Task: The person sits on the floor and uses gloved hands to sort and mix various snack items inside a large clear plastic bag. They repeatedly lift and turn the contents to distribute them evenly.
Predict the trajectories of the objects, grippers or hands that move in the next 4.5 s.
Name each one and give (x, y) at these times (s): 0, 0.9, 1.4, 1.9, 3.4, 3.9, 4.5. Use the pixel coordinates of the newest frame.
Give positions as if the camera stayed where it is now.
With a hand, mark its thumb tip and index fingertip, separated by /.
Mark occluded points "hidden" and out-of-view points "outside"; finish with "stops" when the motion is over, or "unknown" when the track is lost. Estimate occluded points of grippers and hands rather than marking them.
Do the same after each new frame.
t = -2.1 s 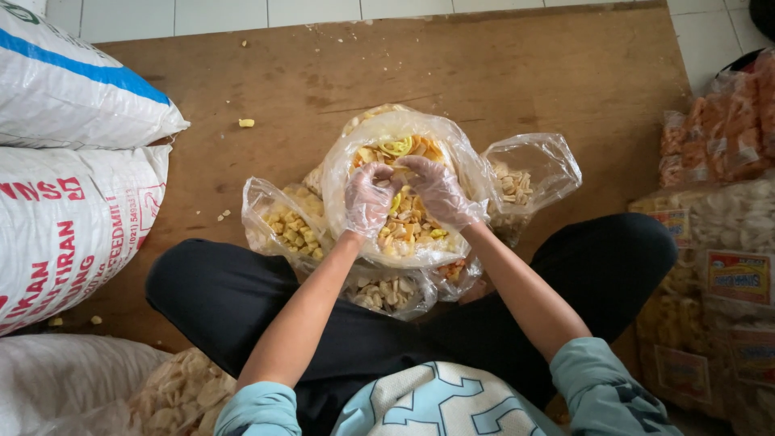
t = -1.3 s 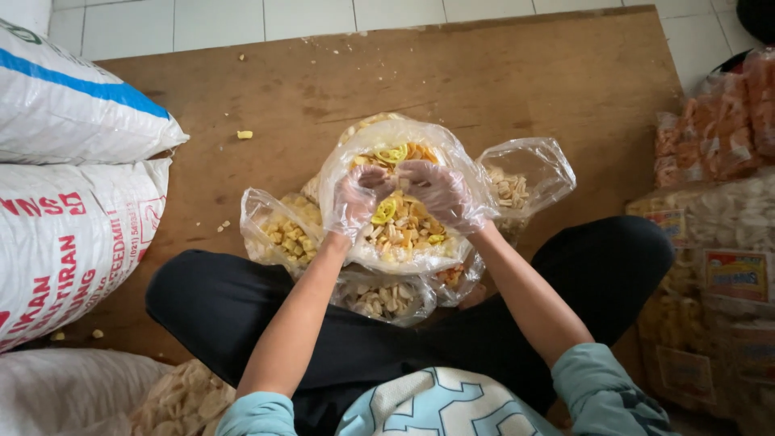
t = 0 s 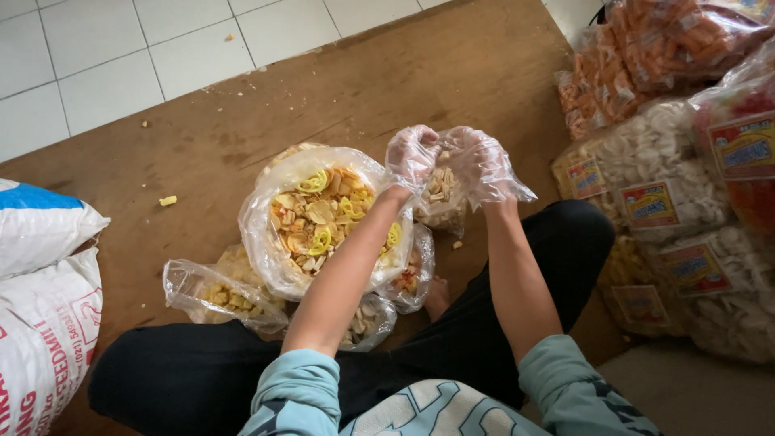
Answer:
left hand: (440, 147)/(436, 142) (331, 259)/(335, 260) (330, 264)/(332, 265) (324, 244)/(329, 248) (312, 232)/(320, 226) (290, 217)/(303, 206) (330, 246)/(323, 233)
right hand: (445, 148)/(444, 151) (330, 254)/(342, 252) (326, 265)/(328, 270) (322, 258)/(327, 252) (315, 222)/(324, 216) (319, 200)/(327, 199) (313, 232)/(306, 220)

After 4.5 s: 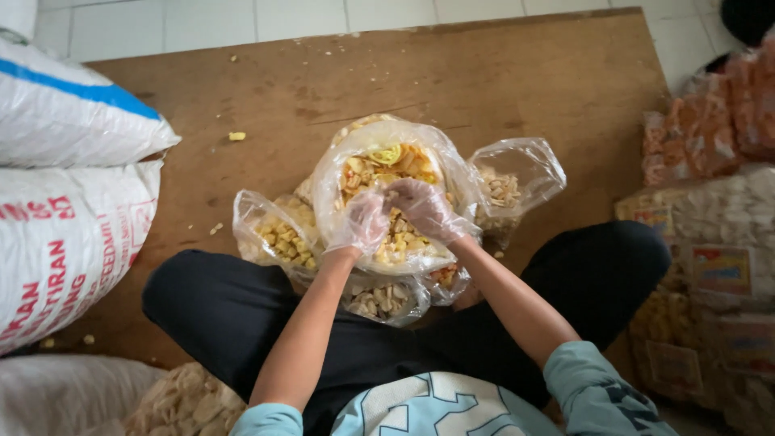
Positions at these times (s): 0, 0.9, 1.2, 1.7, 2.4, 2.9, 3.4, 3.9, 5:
left hand: (382, 220)/(380, 206) (503, 165)/(503, 162) (511, 163)/(514, 158) (420, 156)/(424, 153) (377, 234)/(378, 238) (373, 230)/(375, 234) (350, 201)/(349, 183) (371, 196)/(366, 195) (343, 188)/(355, 188)
right hand: (384, 199)/(379, 186) (505, 171)/(506, 165) (526, 169)/(525, 168) (481, 174)/(485, 173) (405, 209)/(412, 209) (406, 210)/(410, 207) (412, 181)/(428, 179) (391, 190)/(395, 182) (380, 179)/(376, 175)

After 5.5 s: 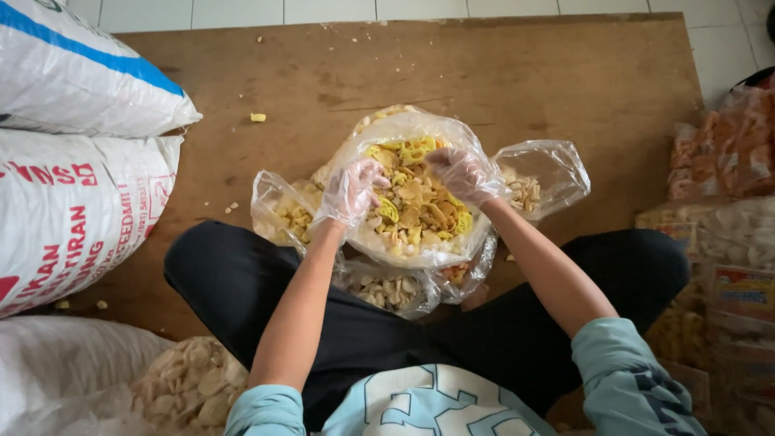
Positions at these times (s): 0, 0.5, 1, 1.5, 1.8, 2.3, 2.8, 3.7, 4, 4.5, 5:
pale round cracker: hidden hidden hidden hidden (409, 182) (407, 184) (414, 187) (381, 246) (375, 279) hidden hidden
left hand: (373, 167)/(379, 170) (375, 182)/(370, 190) (380, 179)/(384, 188) (410, 189)/(409, 193) (398, 186)/(399, 184) (404, 189)/(400, 188) (405, 185)/(407, 185) (373, 246)/(371, 249) (369, 285)/(367, 283) (334, 294)/(333, 289) (402, 211)/(403, 207)
right hand: (427, 165)/(423, 153) (376, 214)/(374, 211) (393, 200)/(396, 195) (421, 186)/(423, 183) (407, 187)/(409, 183) (408, 186)/(408, 185) (412, 188)/(415, 194) (385, 248)/(388, 251) (378, 293)/(386, 294) (386, 294)/(392, 283) (429, 181)/(452, 183)

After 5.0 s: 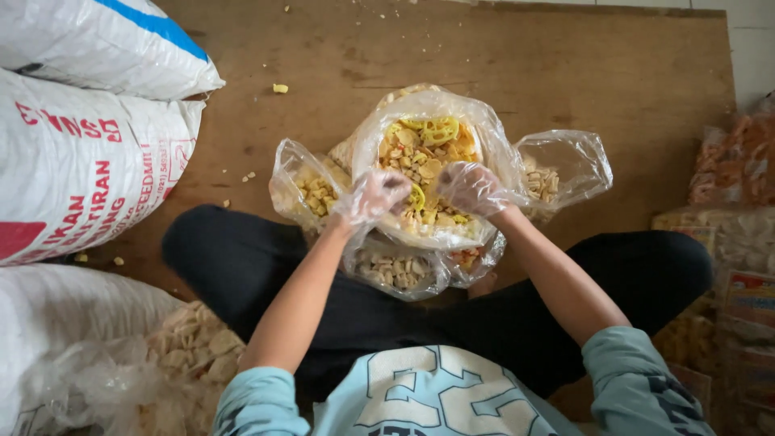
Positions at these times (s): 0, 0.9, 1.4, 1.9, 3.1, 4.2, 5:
left hand: (417, 193)/(417, 189) (423, 176)/(407, 174) (415, 164)/(407, 166) (411, 166)/(410, 161) (404, 154)/(412, 149) (407, 138)/(408, 129) (432, 169)/(433, 154)
right hand: (446, 166)/(468, 169) (434, 157)/(436, 166) (460, 151)/(441, 159) (465, 143)/(431, 147) (432, 158)/(444, 141) (424, 158)/(422, 153) (422, 159)/(431, 153)

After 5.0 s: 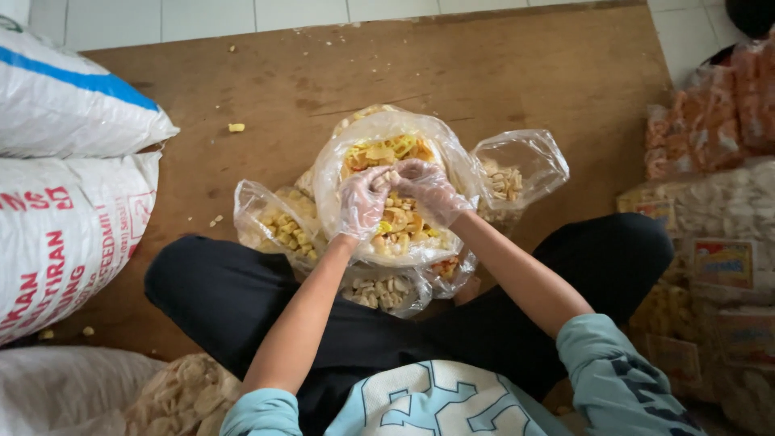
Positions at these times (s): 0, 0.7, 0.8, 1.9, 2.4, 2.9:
left hand: (394, 184)/(393, 170) (423, 184)/(421, 180) (442, 178)/(439, 175) (371, 191)/(368, 186) (363, 203)/(374, 176) (362, 203)/(366, 198)
right hand: (380, 177)/(389, 169) (416, 184)/(420, 173) (432, 178)/(436, 169) (420, 177)/(434, 175) (397, 193)/(417, 189) (393, 187)/(393, 185)

